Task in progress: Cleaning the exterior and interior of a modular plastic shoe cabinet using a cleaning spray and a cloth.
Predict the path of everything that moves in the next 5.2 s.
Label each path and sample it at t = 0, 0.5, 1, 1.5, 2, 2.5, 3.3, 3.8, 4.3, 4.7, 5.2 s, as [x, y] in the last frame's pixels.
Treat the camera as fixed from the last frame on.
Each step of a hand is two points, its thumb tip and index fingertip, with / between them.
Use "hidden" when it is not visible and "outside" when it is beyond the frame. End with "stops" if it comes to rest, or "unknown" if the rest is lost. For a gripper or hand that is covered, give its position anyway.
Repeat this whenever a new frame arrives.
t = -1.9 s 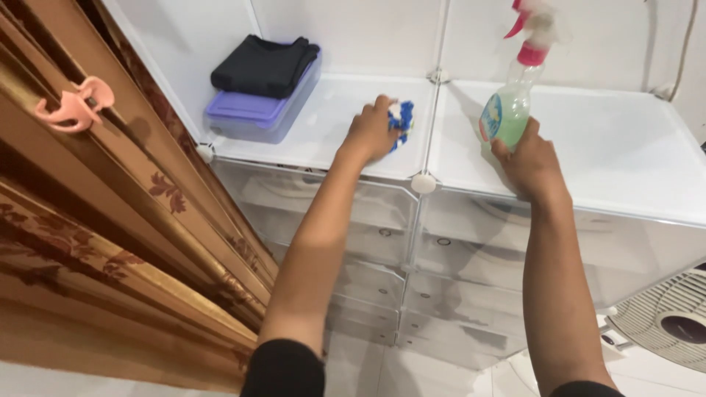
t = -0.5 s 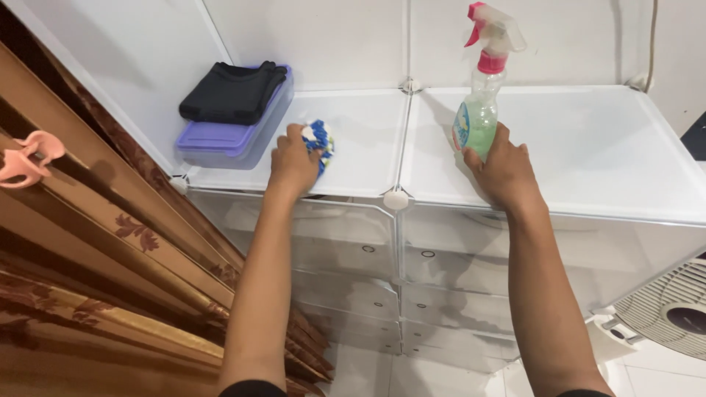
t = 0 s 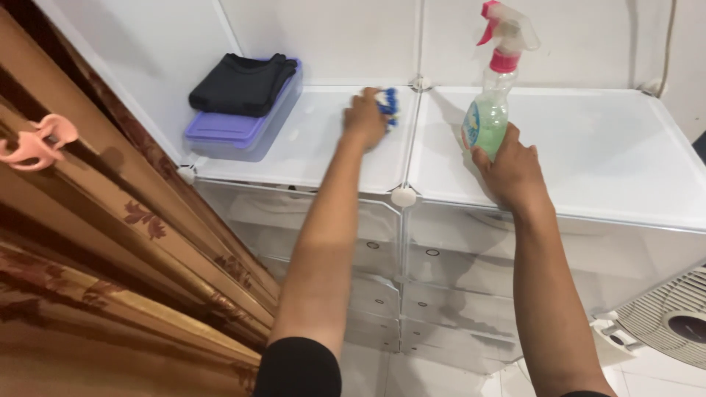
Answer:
blue and white floral cloth: [385, 107] [356, 132] [355, 101] [372, 94] [373, 101] [347, 110] [368, 139] [334, 146] [394, 118] [340, 120] [353, 139]
left hand: [386, 117]/[376, 90] [355, 143]/[341, 114] [356, 110]/[344, 87] [374, 108]/[362, 79] [376, 107]/[361, 82] [347, 118]/[331, 95] [363, 147]/[350, 122] [335, 158]/[314, 140] [387, 127]/[377, 109] [341, 129]/[322, 111] [352, 151]/[336, 125]

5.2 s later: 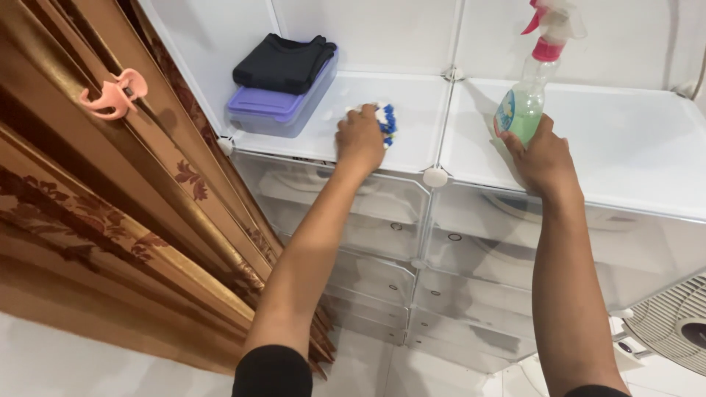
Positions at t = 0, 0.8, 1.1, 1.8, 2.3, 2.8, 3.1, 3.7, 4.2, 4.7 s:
blue and white floral cloth: [384, 124] [374, 99] [395, 97] [382, 83] [443, 85] [378, 91] [387, 106] [391, 110] [417, 125] [432, 118]
left hand: [382, 135]/[369, 109] [368, 106]/[360, 88] [391, 105]/[384, 87] [378, 92]/[372, 76] [435, 91]/[436, 69] [369, 97]/[367, 80] [377, 108]/[376, 93] [379, 112]/[378, 99] [410, 140]/[398, 110] [431, 131]/[416, 104]
right hand: [505, 134]/[535, 122] [508, 138]/[541, 123] [508, 138]/[544, 125] [512, 138]/[551, 125] [517, 137]/[555, 129] [514, 135]/[551, 128] [510, 131]/[546, 122] [513, 128]/[548, 117] [503, 129]/[538, 116] [503, 127]/[537, 113]

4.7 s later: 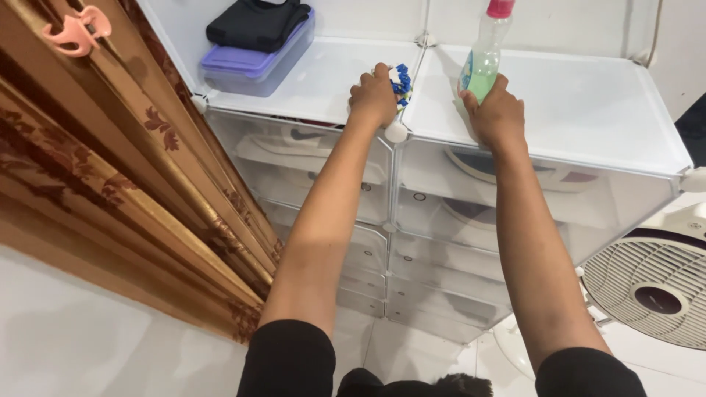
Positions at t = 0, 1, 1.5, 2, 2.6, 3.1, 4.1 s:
blue and white floral cloth: [399, 85] [423, 62] [416, 99] [431, 73] [439, 53] [432, 62] [322, 127]
left hand: [398, 97]/[385, 70] [422, 71]/[410, 46] [416, 110]/[406, 79] [419, 83]/[418, 56] [431, 62]/[428, 38] [419, 72]/[420, 45] [338, 142]/[307, 125]

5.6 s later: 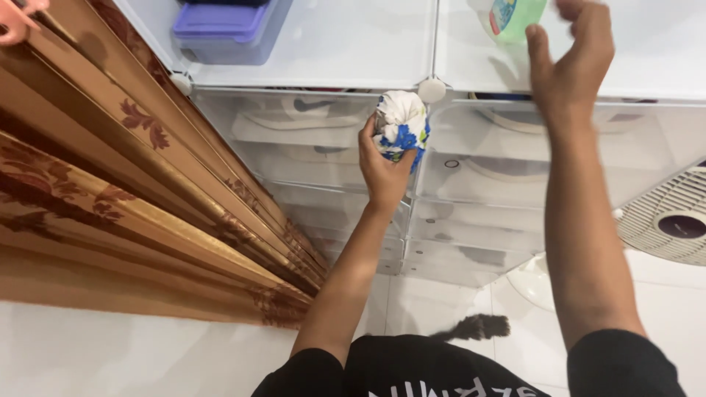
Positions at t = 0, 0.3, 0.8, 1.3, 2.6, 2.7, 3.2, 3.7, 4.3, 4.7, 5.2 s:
blue and white floral cloth: [402, 124] [405, 137] [415, 187] [440, 224] [621, 234] [632, 212] [613, 136] [510, 135] [566, 141] [449, 136] [439, 121]
translucent cabinet door with ring pull: [532, 165] [532, 165] [581, 179] [614, 221] [704, 298] stops
left hand: [413, 144]/[373, 113] [414, 152]/[387, 128] [427, 197]/[411, 179] [443, 240]/[435, 207] [560, 224]/[579, 221] [561, 215]/[575, 208] [469, 164]/[469, 142] [457, 162]/[460, 141] [453, 169]/[462, 143] [423, 181]/[427, 160] [421, 186]/[430, 168]
right hand: [537, 41]/[561, 14] [474, 110]/[480, 99] [460, 161]/[497, 155] [517, 225]/[501, 213] [607, 244]/[655, 221] [619, 220]/[665, 200] [600, 147]/[645, 141] [508, 152]/[528, 133] [562, 152]/[590, 146] [447, 149]/[468, 130] [435, 136]/[446, 110]

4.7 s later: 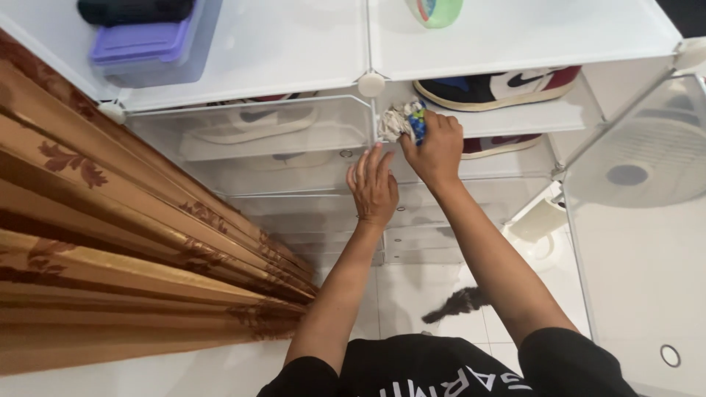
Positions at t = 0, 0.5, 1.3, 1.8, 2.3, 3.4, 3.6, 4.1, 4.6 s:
blue and white floral cloth: [404, 122] [392, 109] [550, 119] [401, 123] [494, 118] [519, 160] [528, 155] [428, 167] [510, 155]
left hand: [387, 172]/[387, 150] [386, 177]/[391, 158] [385, 171]/[392, 168] [386, 173]/[391, 170] [387, 172]/[391, 167] [382, 175]/[390, 166] [383, 179]/[380, 160] [381, 179]/[381, 165] [380, 178]/[382, 167]
right hand: [404, 135]/[421, 113] [390, 124]/[396, 96] [535, 134]/[570, 116] [399, 136]/[417, 109] [488, 131]/[517, 108] [510, 166]/[530, 160] [524, 168]/[547, 153] [430, 179]/[444, 160] [503, 166]/[529, 152]

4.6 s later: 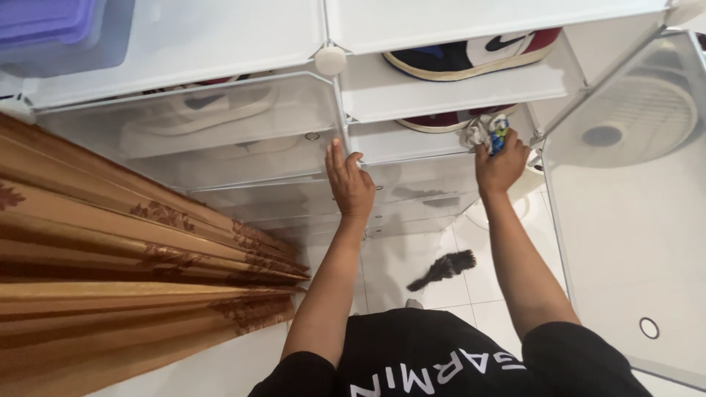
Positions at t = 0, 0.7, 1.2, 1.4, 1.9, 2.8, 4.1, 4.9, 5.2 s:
blue and white floral cloth: [487, 133] [370, 147] [360, 148] [374, 156] [369, 145] [379, 155] [360, 234] [307, 92] [307, 127]
translucent cabinet door with ring pull: [210, 135] [210, 135] [210, 135] [210, 135] [210, 135] [224, 131] [239, 213] [158, 234] [163, 258]
translucent cabinet door with ring pull: [274, 204] [274, 204] [274, 204] [274, 204] [274, 204] [274, 204] [280, 266] [210, 355] [210, 355]
left hand: [356, 167]/[357, 155] [352, 180]/[335, 156] [352, 186]/[337, 154] [352, 188]/[337, 154] [352, 188]/[338, 152] [354, 125]/[320, 102] [352, 251]/[320, 226] [235, 271]/[200, 275] [222, 260]/[187, 265]
right hand: [480, 146]/[506, 130] [373, 162]/[382, 136] [367, 160]/[358, 136] [385, 171]/[381, 141] [368, 154]/[372, 137] [382, 165]/[380, 142] [354, 263]/[353, 248] [309, 108]/[293, 96] [293, 128]/[283, 119]

